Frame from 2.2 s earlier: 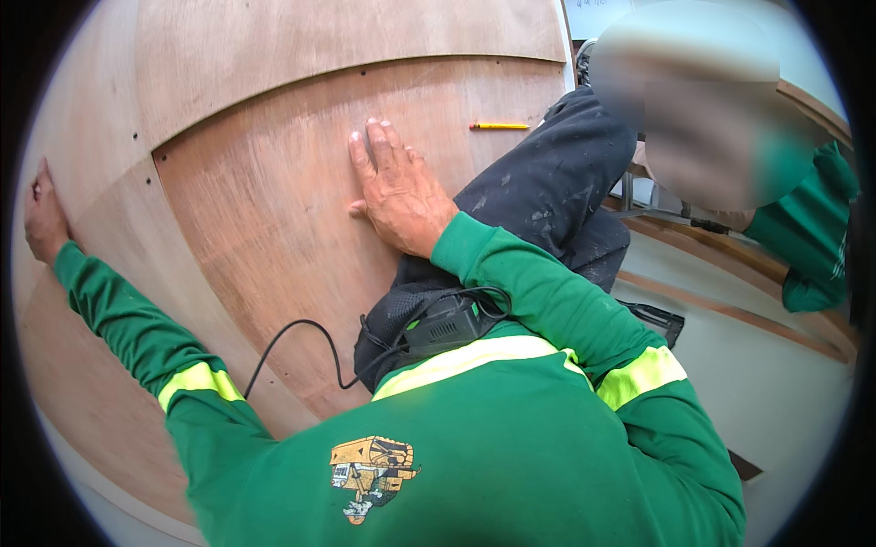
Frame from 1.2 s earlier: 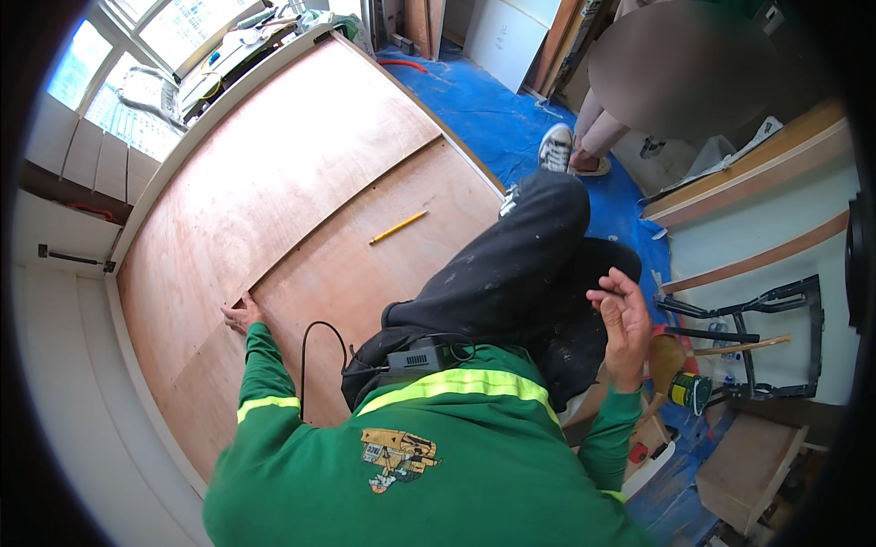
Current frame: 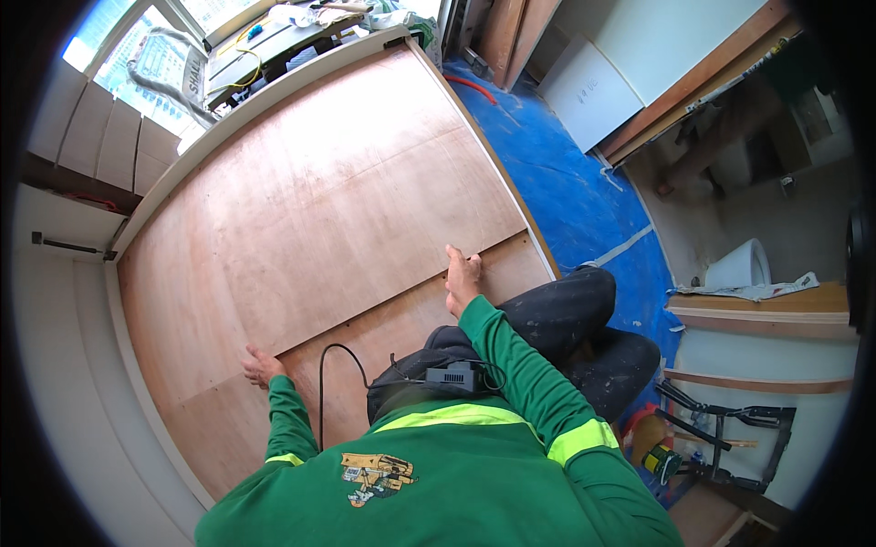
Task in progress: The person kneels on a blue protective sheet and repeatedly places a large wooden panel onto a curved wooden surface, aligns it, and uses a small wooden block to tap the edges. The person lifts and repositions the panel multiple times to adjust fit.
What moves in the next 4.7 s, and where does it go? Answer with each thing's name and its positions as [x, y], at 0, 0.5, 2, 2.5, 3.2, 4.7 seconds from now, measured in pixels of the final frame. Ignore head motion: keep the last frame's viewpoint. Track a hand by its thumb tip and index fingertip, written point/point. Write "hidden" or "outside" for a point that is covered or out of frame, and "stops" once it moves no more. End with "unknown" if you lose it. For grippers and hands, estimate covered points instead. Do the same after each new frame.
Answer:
large plywood panel: [342, 205] [353, 199] [540, 270] [515, 192] [522, 252] [473, 213]
wooden hand plane: hidden hidden hidden [602, 467] [602, 467] [646, 302]
left hand: [251, 346]/[242, 362] [226, 318]/[244, 325] [628, 373]/[631, 388] [574, 323]/[566, 314] [593, 297]/[600, 281] [332, 204]/[306, 197]
right hand: [448, 245]/[463, 253] [460, 234]/[458, 241] [653, 299]/[645, 290] [600, 255]/[598, 253] [595, 472]/[601, 473] [630, 312]/[629, 308]

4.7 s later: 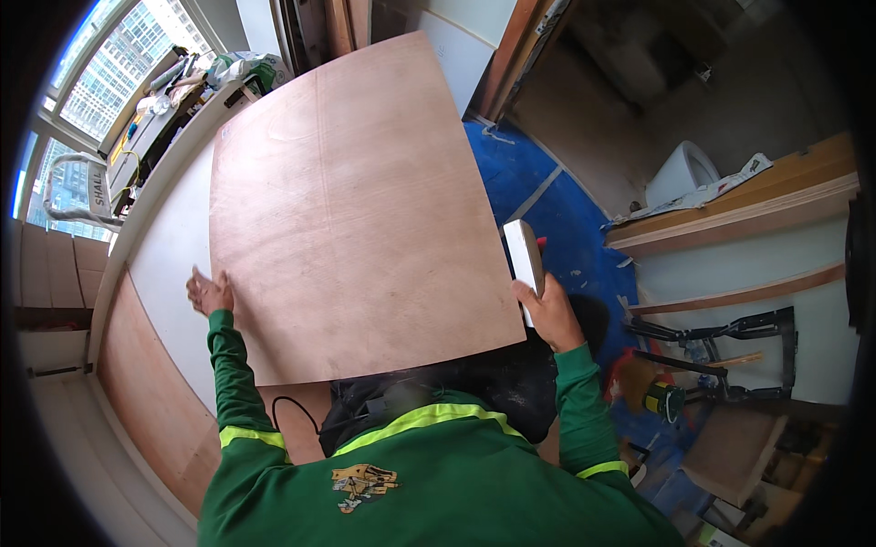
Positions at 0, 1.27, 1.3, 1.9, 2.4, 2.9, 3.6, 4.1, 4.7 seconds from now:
large plywood panel: [356, 226] [354, 186] [355, 186] [360, 202] [357, 184] [363, 203] [367, 239] [355, 190] [359, 195]
wooden hand plane: [524, 267] [427, 58] [430, 61] [471, 170] [430, 56] [452, 124] [510, 281] [431, 64] [437, 91]
left hand: [222, 265]/[202, 266] [380, 123]/[332, 111] [380, 122]/[332, 109] [377, 118]/[330, 102] [383, 122]/[334, 106] [385, 110]/[335, 102] [367, 106]/[326, 94] [381, 115]/[333, 103] [375, 119]/[327, 103]
right hand: [519, 280]/[524, 274] [417, 39]/[410, 54] [419, 41]/[412, 56] [477, 182]/[472, 183] [412, 34]/[409, 48] [453, 124]/[446, 136] [515, 310]/[510, 307] [429, 60]/[422, 70] [419, 45]/[408, 64]

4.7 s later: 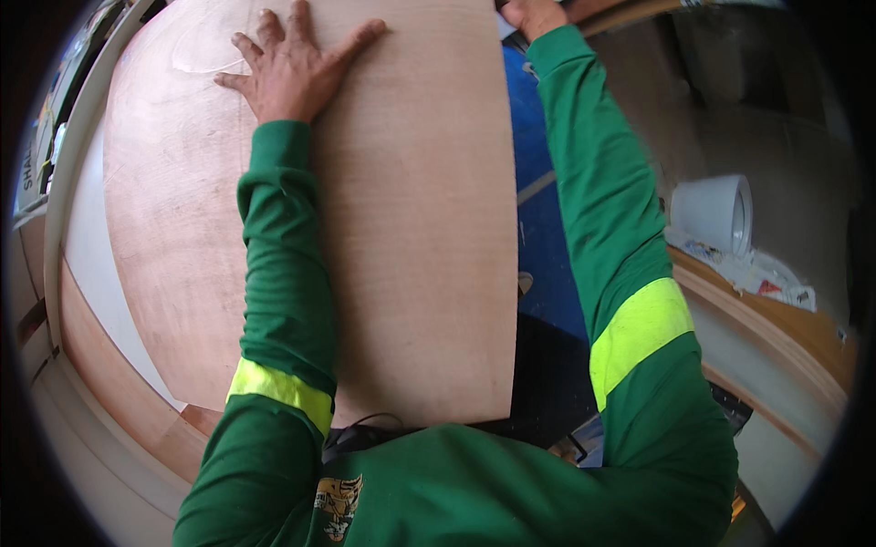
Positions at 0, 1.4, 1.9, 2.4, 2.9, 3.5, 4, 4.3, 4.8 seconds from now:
large plywood panel: [328, 171] [316, 161] [330, 149] [332, 164] [332, 160] [333, 163] [329, 149] [326, 154] [331, 173]
wooden hand plane: [502, 11] [520, 344] outside outside [519, 58] outside outside outside [509, 64]
left hand: [377, 38]/outside [383, 19]/outside [397, 39]/[314, 0] [387, 36]/outside [385, 27]/outside [395, 42]/outside [412, 47]/outside [406, 52]/outside [391, 36]/outside
right hand: outside [530, 367]/[519, 343] outside outside [525, 57]/[501, 54] outside outside outside [524, 33]/[489, 39]

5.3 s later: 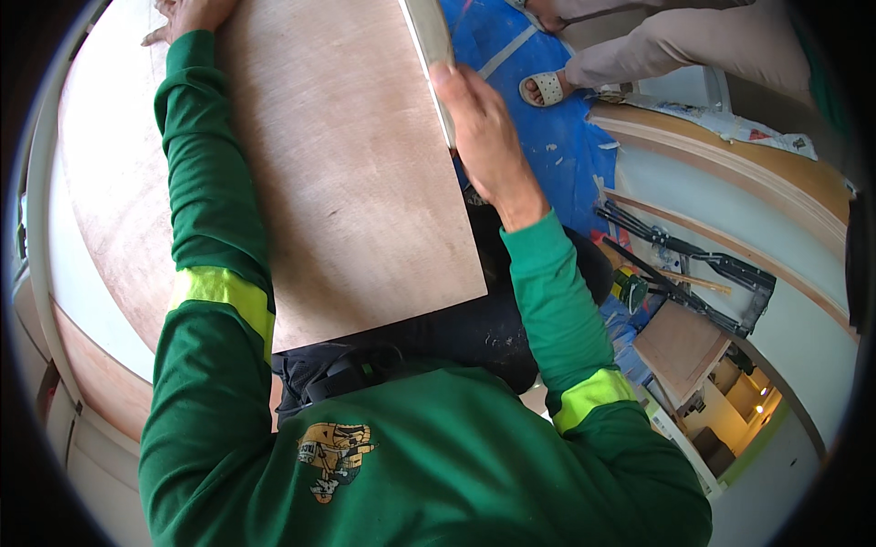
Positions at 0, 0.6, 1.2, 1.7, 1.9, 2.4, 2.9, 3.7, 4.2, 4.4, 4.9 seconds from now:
large plywood panel: [267, 130] hidden hidden hidden [239, 106] [239, 106] [239, 106] [239, 106] [238, 98] [242, 92] [244, 90]
wooden hand plane: [433, 62] [483, 218] [482, 225] [512, 254] [535, 166] [542, 146] [534, 118] [507, 54] outside outside outside
right hand: [443, 69]/[430, 98] [498, 238]/[483, 222] [495, 252]/[481, 236] [538, 273]/[507, 268] [575, 186]/[525, 185] [573, 152]/[560, 143] [520, 153]/[531, 126] [514, 77]/[485, 90] outside unknown

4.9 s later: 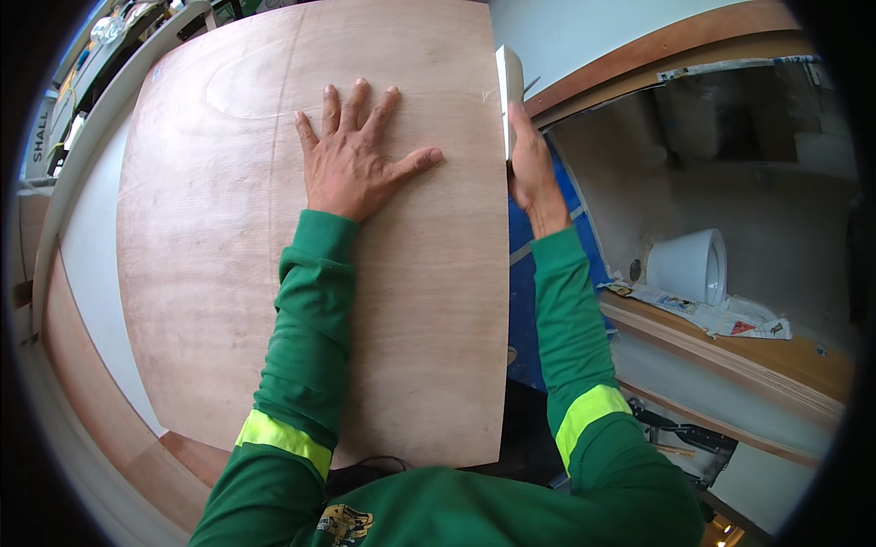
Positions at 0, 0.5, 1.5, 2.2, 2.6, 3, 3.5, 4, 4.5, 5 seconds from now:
large plywood panel: [330, 215] [333, 215] [347, 288] [335, 239] [333, 233] [332, 226] [330, 216] [351, 277] [353, 308] [350, 349]
wooden hand plane: [511, 98] [506, 22] [504, 404] [509, 238] [494, 20] [513, 137] [506, 37] [516, 233] [495, 431] [572, 462]
right hand: [513, 86]/[489, 85] outside/[479, 7] [504, 429]/[496, 402] [516, 264]/[498, 244] outside [513, 132]/[490, 126] [499, 2]/[472, 11] [520, 238]/[493, 227] [497, 456]/[484, 445] [580, 484]/[561, 463]

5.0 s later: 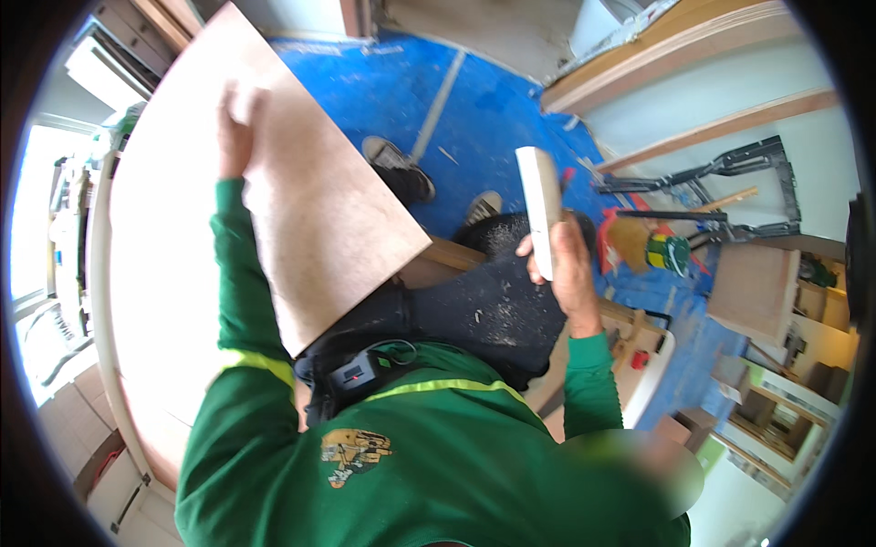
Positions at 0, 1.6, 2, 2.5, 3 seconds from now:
wooden hand plane: [541, 208] [583, 200] [586, 285] hidden hidden
left hand: [261, 100]/[243, 82] [610, 191]/[584, 170] [598, 264]/[581, 219] [183, 315]/[188, 307] [230, 405]/[244, 399]
right hand: [568, 225]/[540, 222] [589, 285]/[621, 271] [581, 309]/[578, 299] [547, 378]/[553, 375] [460, 143]/[459, 144]

